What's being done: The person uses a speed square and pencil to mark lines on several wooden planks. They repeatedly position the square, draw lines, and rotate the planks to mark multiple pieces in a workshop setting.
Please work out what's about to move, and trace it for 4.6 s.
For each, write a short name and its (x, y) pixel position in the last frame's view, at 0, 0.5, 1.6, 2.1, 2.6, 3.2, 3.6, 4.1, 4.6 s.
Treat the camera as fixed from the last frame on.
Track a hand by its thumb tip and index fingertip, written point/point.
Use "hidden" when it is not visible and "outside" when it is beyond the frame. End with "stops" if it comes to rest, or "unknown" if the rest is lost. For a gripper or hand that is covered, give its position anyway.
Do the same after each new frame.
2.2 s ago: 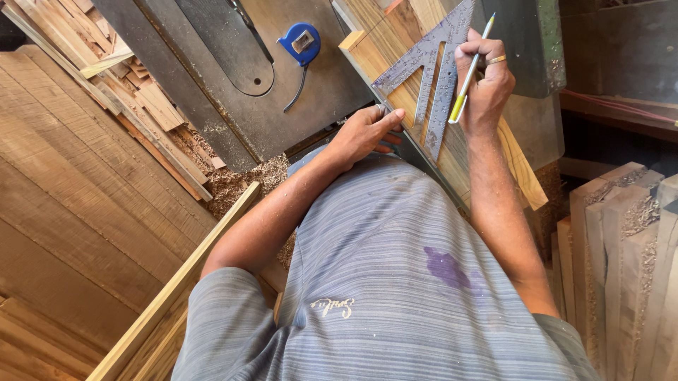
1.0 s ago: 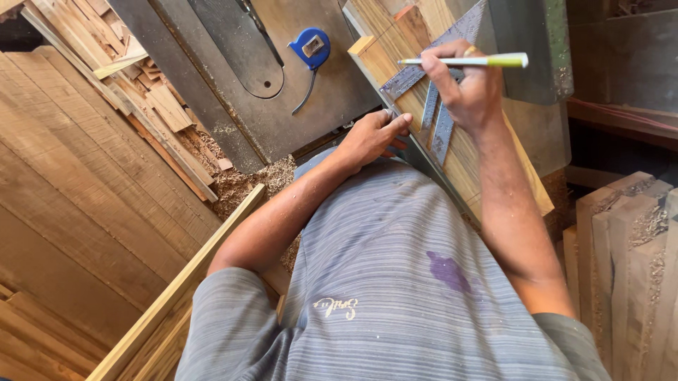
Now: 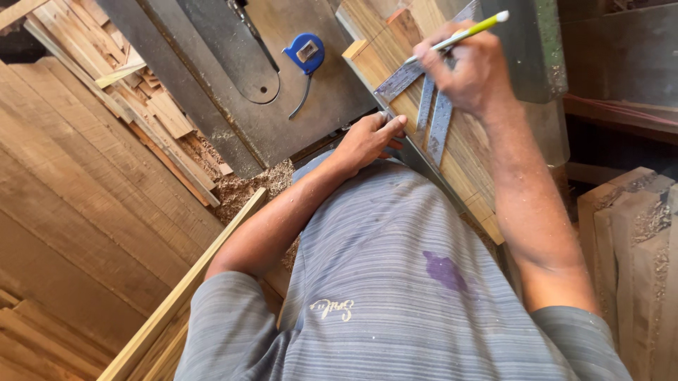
metal speed square: (429, 76) (433, 77) (442, 60) (374, 3) outside outside stops
yellow and white pen: (458, 38) (486, 5) (463, 73) (570, 149) (568, 186) (496, 188) (502, 136) (560, 231) (506, 240)
left hand: (403, 118)/(404, 130) (402, 117)/(403, 131) (402, 120)/(398, 129) (330, 35)/(337, 70) outside (395, 145)/(472, 85) (393, 134)/(465, 85) (387, 136)/(466, 89) (397, 122)/(474, 98)
right hand: (425, 49)/(432, 54) (473, 8)/(475, 14) (423, 71)/(424, 74) (563, 127)/(567, 120) (564, 167)/(570, 164) (463, 195)/(489, 176) (497, 119)/(487, 109) (576, 203)/(570, 193) (527, 214)/(507, 196)

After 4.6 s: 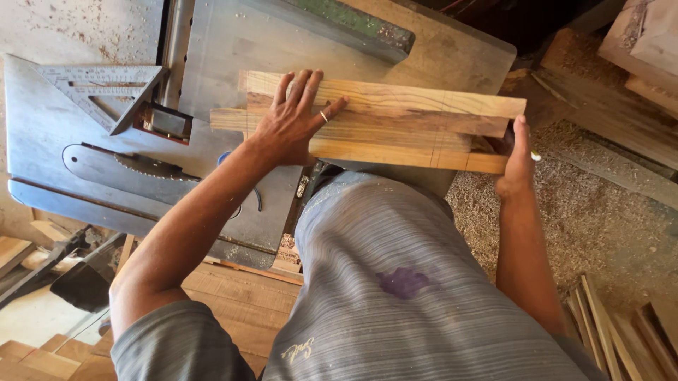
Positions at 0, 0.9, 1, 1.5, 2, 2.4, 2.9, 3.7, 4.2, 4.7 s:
yellow and white pen: (534, 156) (537, 119) (537, 124) (538, 143) (526, 135) (514, 138) (443, 103) (401, 81) (429, 67) (375, 156)
stack of wooden planks: (376, 122) (376, 108) (376, 110) (377, 111) (370, 103) (347, 102) (336, 110) stops
left hand: (319, 158)/(348, 95) (312, 144)/(347, 83) (311, 142)/(346, 84) (304, 140)/(336, 120) (312, 150)/(319, 115) (307, 146)/(300, 118) (235, 145)/(218, 140) (223, 173)/(219, 171) (222, 173)/(220, 171) (217, 167)/(219, 166)
right hand: (525, 118)/(502, 113) (521, 89)/(507, 89) (523, 94)/(506, 90) (535, 116)/(514, 94) (503, 117)/(505, 95) (487, 121)/(496, 107) (431, 96)/(415, 81) (371, 75)/(372, 78) (402, 60)/(399, 61) (352, 141)/(350, 137)

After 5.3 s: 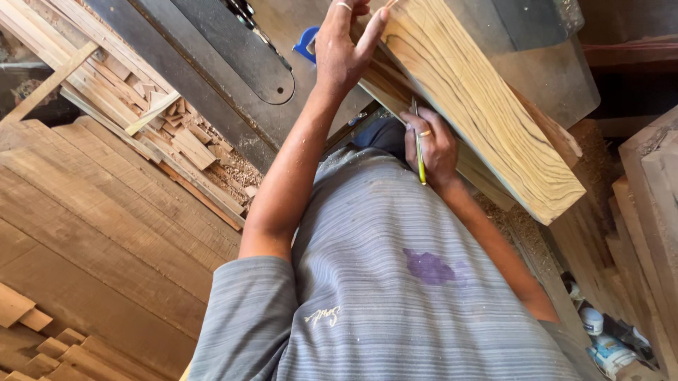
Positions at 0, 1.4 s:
yellow and white pen: (418, 145) (528, 133)
left hand: (385, 12)/(363, 1) outside
right hand: (410, 127)/(406, 115) (514, 107)/(515, 97)

